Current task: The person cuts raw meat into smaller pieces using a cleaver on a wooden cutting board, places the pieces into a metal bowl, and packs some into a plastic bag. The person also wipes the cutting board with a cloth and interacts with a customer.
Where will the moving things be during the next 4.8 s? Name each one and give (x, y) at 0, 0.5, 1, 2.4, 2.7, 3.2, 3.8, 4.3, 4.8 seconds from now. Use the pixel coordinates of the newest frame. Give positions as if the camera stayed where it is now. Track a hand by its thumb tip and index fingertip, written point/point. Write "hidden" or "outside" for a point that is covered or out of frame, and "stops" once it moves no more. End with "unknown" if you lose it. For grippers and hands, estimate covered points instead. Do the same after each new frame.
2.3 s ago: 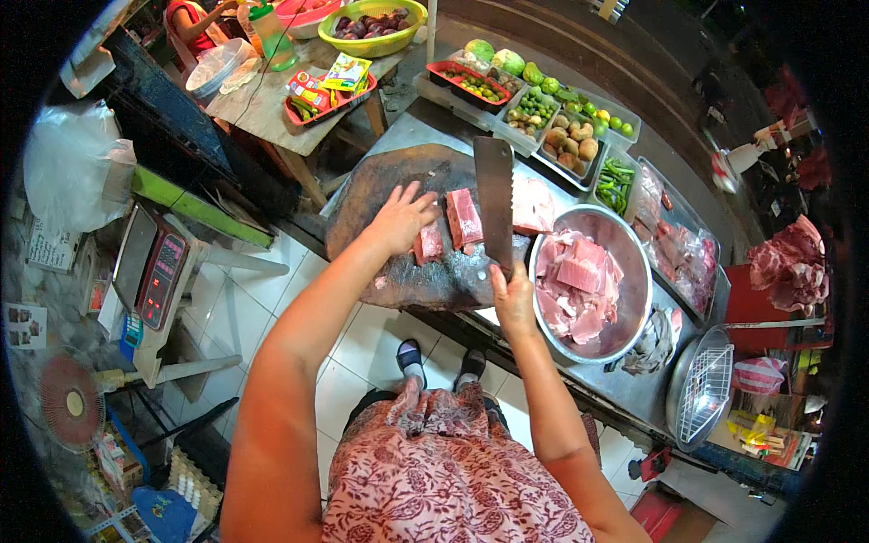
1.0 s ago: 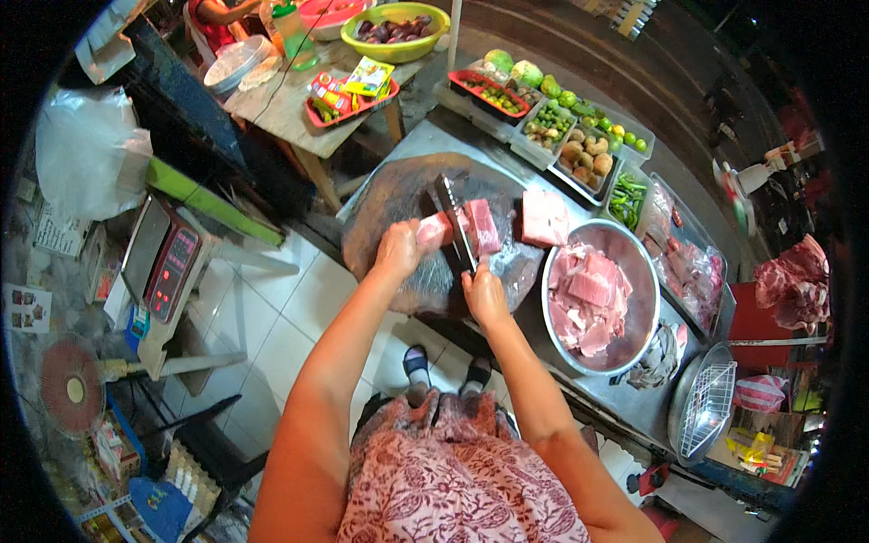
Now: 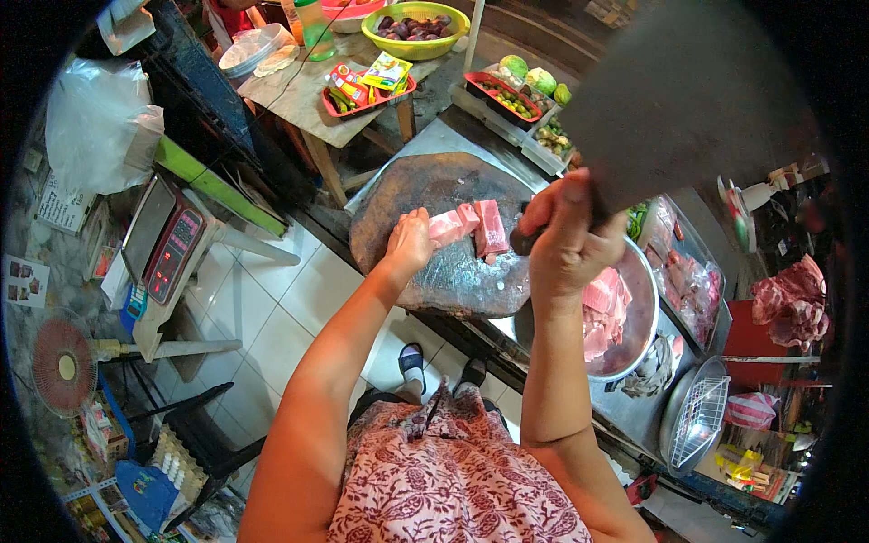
steel meat cleaver: (679, 109) (475, 207) (454, 221) (448, 232) (461, 232) (452, 232) (409, 237) (427, 220) (413, 227)
pale pink pork strip: (449, 225) (448, 229) (442, 230) (458, 228) (472, 231) (417, 245) (436, 229) stops
left hand: (430, 232)/(424, 222) (435, 235)/(427, 233) (432, 238)/(429, 234) (438, 241)/(427, 233) (427, 247)/(421, 225) (413, 264)/(401, 239) (408, 269)/(400, 250) (398, 265)/(396, 255) (407, 260)/(403, 240)
right hand: (572, 195)/(560, 201) (477, 257)/(481, 262) (462, 267)/(474, 272) (454, 277)/(466, 280) (447, 280)/(457, 284) (457, 284)/(470, 287) (434, 286)/(449, 287) (445, 283)/(459, 276) (436, 274)/(450, 274)

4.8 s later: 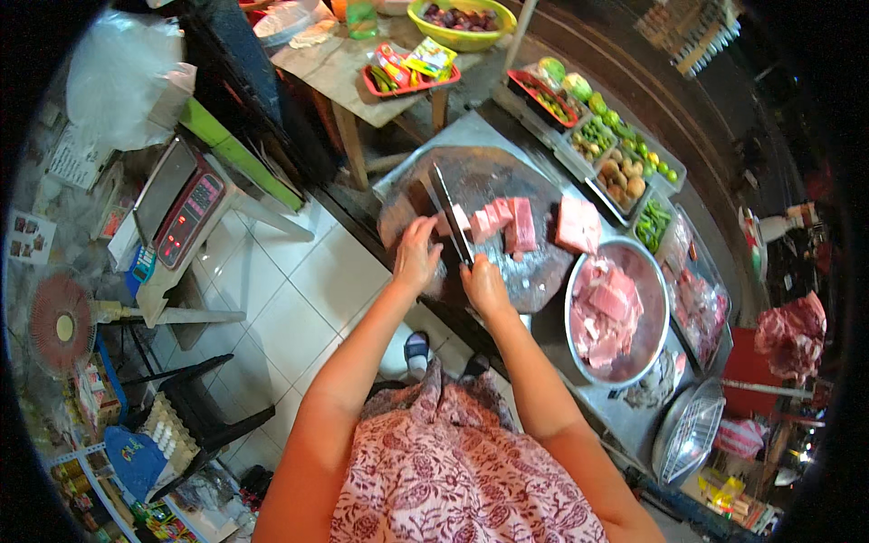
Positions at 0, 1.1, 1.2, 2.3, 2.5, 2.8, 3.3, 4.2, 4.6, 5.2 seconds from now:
steel meat cleaver: (451, 214) (583, 219) (592, 234) (669, 405) (659, 427) stops
pale pink pork strip: (472, 221) (508, 213) (512, 215) (487, 225) (484, 227) (484, 227) (484, 227) (484, 227) (484, 227) (470, 220)
grey cloth: (654, 380) (654, 380) (654, 380) (654, 380) (654, 380) (653, 372) (642, 382) (623, 391) stops
small pork chunk: (680, 363) (680, 363) (680, 363) (680, 363) (680, 363) (680, 363) (680, 364) (696, 371) hidden hidden
left hand: (434, 247)/(432, 226) (475, 246)/(487, 194) (480, 247)/(495, 194) (498, 209)/(506, 188) (576, 245)/(573, 239) (658, 374)/(667, 364) (649, 388)/(654, 382) (671, 344)/(671, 348) (689, 385)/(689, 388) (454, 247)/(424, 201)
right hand: (462, 265)/(475, 266) (543, 289)/(551, 293) (550, 298)/(559, 305) (632, 420)/(634, 430) (642, 409)/(649, 417) (632, 387)/(640, 377) (674, 368)/(688, 373) (688, 382)/(699, 376) (703, 404)/(709, 397) (691, 361)/(702, 349)

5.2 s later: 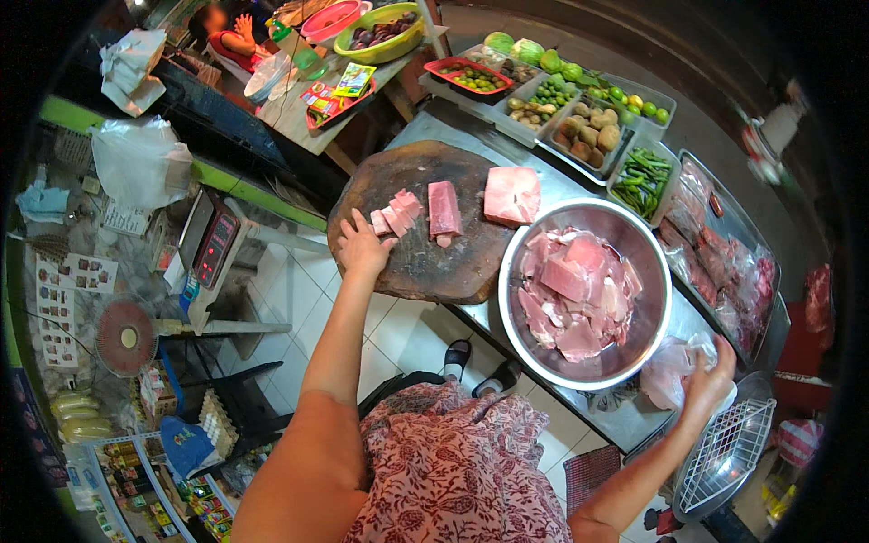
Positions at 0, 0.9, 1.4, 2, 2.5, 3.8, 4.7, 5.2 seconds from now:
pale pink pork strip: (395, 216) (385, 209) (671, 341) (704, 397) (694, 407) (685, 386) hidden hidden
dark pink pork strip: (444, 210) (444, 210) (444, 210) (444, 210) (444, 210) (444, 210) (442, 200) (405, 191)
white plastic bag: (675, 369) (687, 376) (687, 376) (687, 376) (681, 370) (681, 387) (678, 375) (678, 375)
left hand: (391, 243)/(352, 208) (389, 223)/(382, 198) (648, 352)/(699, 314) (696, 399)/(719, 379) (669, 392)/(684, 379) (688, 362)/(690, 361) (453, 216)/(418, 185) (405, 206)/(393, 189)
right hand: (705, 352)/(720, 334) (393, 210)/(403, 195) (687, 342)/(677, 313) (709, 424)/(716, 392) (699, 430)/(705, 401) (669, 419)/(712, 404) (524, 334)/(525, 321) (645, 438)/(660, 438)

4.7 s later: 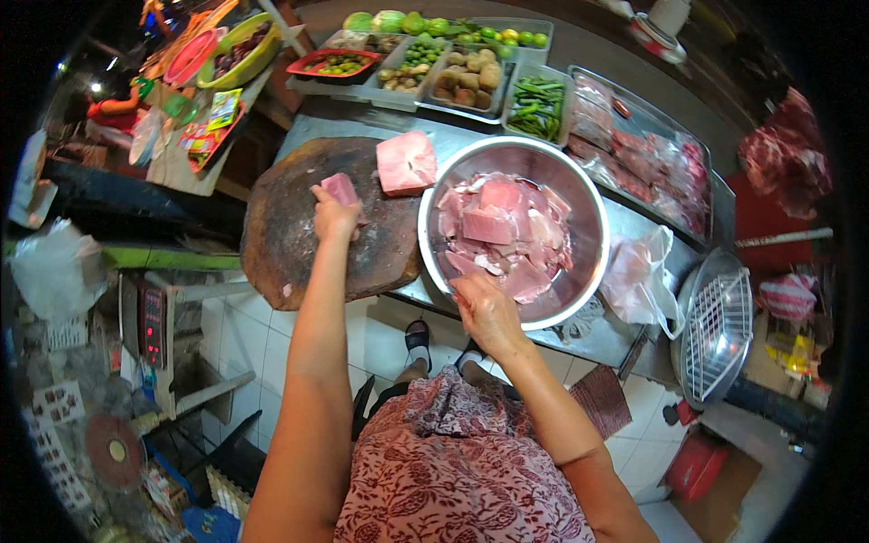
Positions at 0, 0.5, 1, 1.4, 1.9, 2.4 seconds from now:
steel meat cleaver: (638, 342) (650, 330) (651, 339) (623, 344) (288, 23) (269, 120)
dark pink pork strip: (341, 194) (304, 199) (320, 216) stops
left hand: (357, 206)/(313, 188) (308, 214)/(292, 201) (307, 223)/(311, 188) (319, 232)/(306, 220) stops
right hand: (465, 296)/(461, 282) (631, 348)/(645, 342) (637, 356)/(650, 348) (586, 398)/(589, 391) (292, 172)/(296, 162) (301, 202)/(321, 202)

